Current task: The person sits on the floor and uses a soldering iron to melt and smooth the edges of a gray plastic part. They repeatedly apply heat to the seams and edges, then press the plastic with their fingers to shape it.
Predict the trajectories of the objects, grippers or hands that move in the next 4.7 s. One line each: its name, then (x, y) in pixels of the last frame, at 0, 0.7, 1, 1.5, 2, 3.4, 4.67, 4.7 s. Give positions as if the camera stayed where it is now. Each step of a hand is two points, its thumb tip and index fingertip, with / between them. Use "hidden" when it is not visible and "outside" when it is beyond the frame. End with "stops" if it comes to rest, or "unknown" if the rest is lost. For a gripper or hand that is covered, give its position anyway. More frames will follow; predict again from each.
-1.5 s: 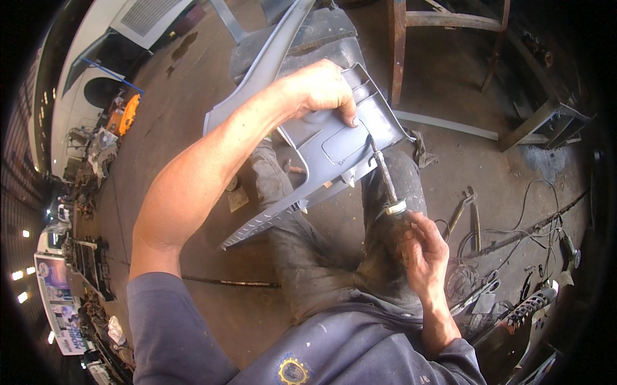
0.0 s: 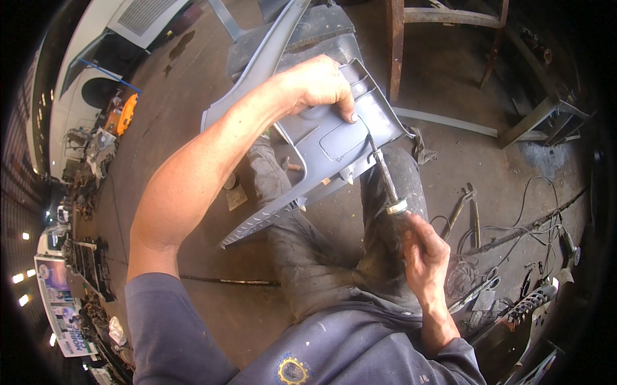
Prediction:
gray plastic trim panel: (321, 141) (320, 140) (320, 141) (319, 141) (318, 140) (315, 155) (316, 162) (316, 163)
soldering iron: (395, 203) (392, 205) (392, 205) (392, 205) (395, 205) (445, 220) stops
left hand: (350, 122)/(349, 111) (348, 121)/(349, 110) (350, 120)/(349, 111) (349, 121)/(348, 110) (347, 120)/(348, 109) (345, 138)/(344, 121) (345, 145)/(344, 126) (345, 145)/(344, 127)
right hand: (408, 233)/(407, 216) (407, 233)/(405, 215) (407, 233)/(405, 214) (405, 232)/(404, 215) (413, 233)/(414, 214) (384, 158)/(373, 105) (370, 166)/(361, 105) (372, 167)/(362, 104)

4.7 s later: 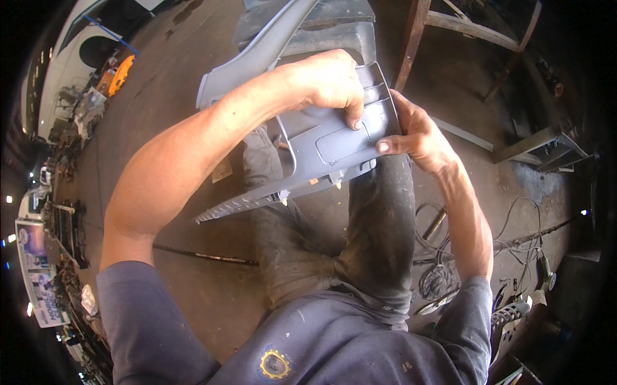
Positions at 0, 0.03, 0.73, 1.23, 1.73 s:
right hand: (376, 150)/(374, 88) (378, 151)/(374, 88) (371, 143)/(374, 81) (373, 143)/(376, 82) (393, 140)/(409, 86)

